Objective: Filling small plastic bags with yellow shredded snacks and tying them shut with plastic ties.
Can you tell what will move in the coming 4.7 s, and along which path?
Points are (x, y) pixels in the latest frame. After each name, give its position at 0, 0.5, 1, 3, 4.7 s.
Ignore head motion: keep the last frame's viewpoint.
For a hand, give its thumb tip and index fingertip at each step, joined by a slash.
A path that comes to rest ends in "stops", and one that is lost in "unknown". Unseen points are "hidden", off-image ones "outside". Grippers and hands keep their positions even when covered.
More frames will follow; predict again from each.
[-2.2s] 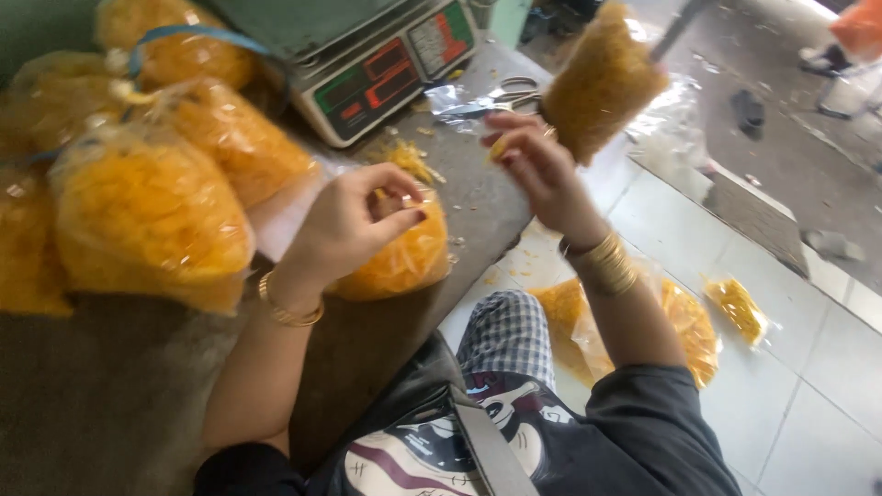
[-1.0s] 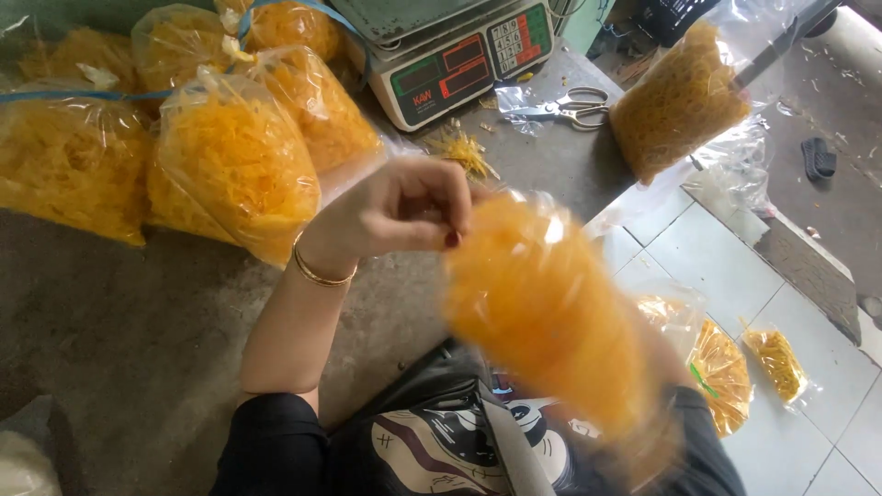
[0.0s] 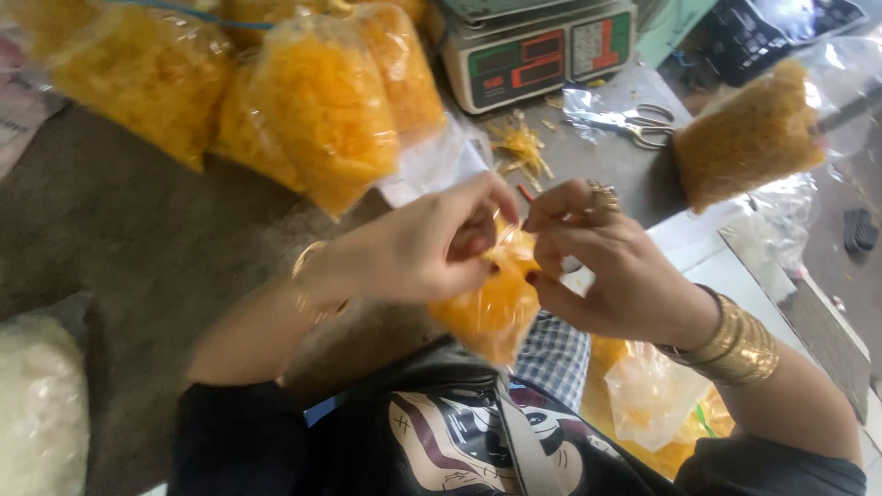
small clear bag of yellow shreds: (493, 300) (190, 243) (202, 156) (186, 197) (186, 197)
small clear bag of yellow shreds: (141, 80) (141, 80) (40, 2) (337, 241) (480, 249)
left hand: (489, 272)/(509, 236) (146, 135)/(107, 165) (114, 42)/(119, 61) outside (410, 186)/(395, 183)
right hand: (526, 282)/(548, 284) (188, 58)/(202, 76) (155, 8)/(161, 32) (414, 137)/outside (582, 229)/(585, 179)

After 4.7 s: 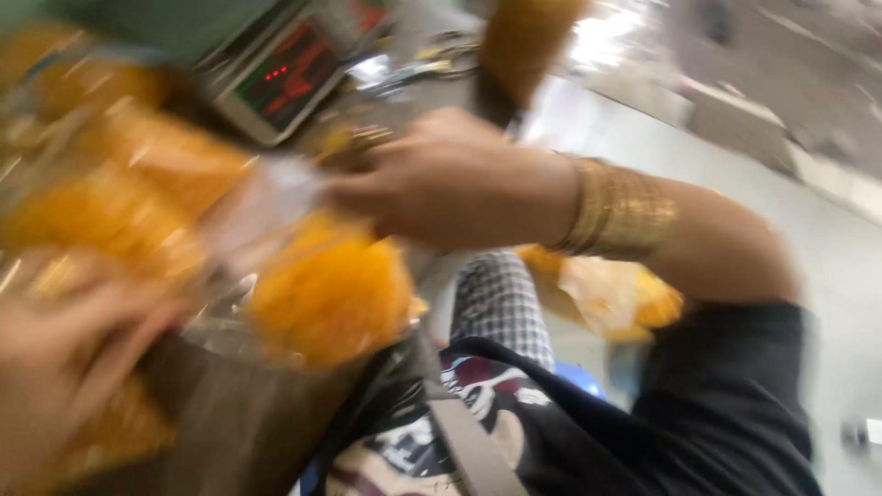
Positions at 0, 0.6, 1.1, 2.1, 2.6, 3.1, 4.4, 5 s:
small clear bag of yellow shreds: (331, 292) (290, 285) (304, 273) (314, 273) (328, 288) (329, 283) (347, 270) (344, 274)
left hand: (180, 310)/(167, 313) (153, 291)/(114, 302) (153, 261)/(129, 238) (217, 278)/(214, 267) (266, 260)/(295, 279) (298, 263)/(286, 263) (326, 231)/(334, 217) (340, 262)/(334, 217)
right hand: (372, 240)/(339, 199) (378, 193)/(404, 157) (390, 146)/(400, 137) (390, 190)/(370, 177) (358, 221)/(351, 240) (356, 229)/(342, 223) (348, 246)/(330, 230) (348, 244)/(330, 228)

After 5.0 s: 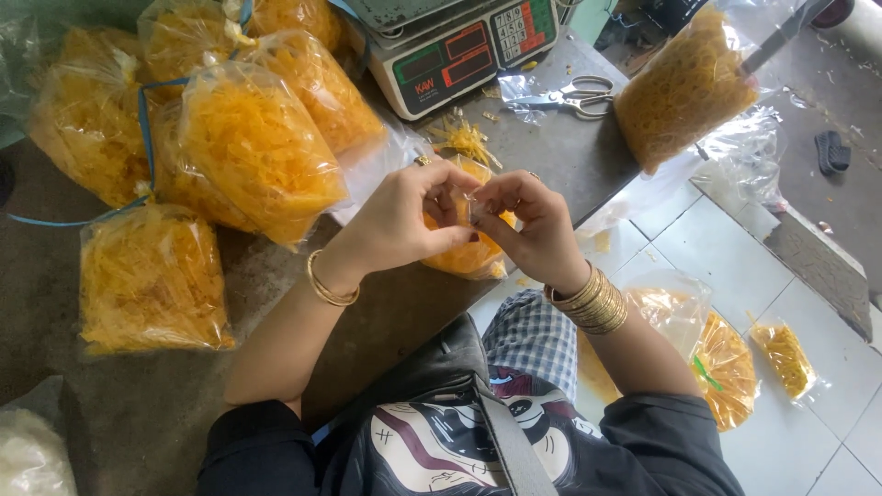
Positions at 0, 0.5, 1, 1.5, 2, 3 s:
small clear bag of yellow shreds: (466, 241) (470, 238) (473, 227) (483, 223) (481, 223) (463, 224)
left hand: (469, 229)/(481, 187) (483, 218)/(487, 189) (469, 198)/(476, 182) (474, 200)/(484, 191) (485, 199)/(481, 189) (472, 187)/(479, 179)
right hand: (477, 217)/(474, 196) (486, 204)/(474, 194) (810, 55)/(794, 45) (763, 82)/(757, 74) (742, 87)/(748, 82) (640, 134)/(630, 125)

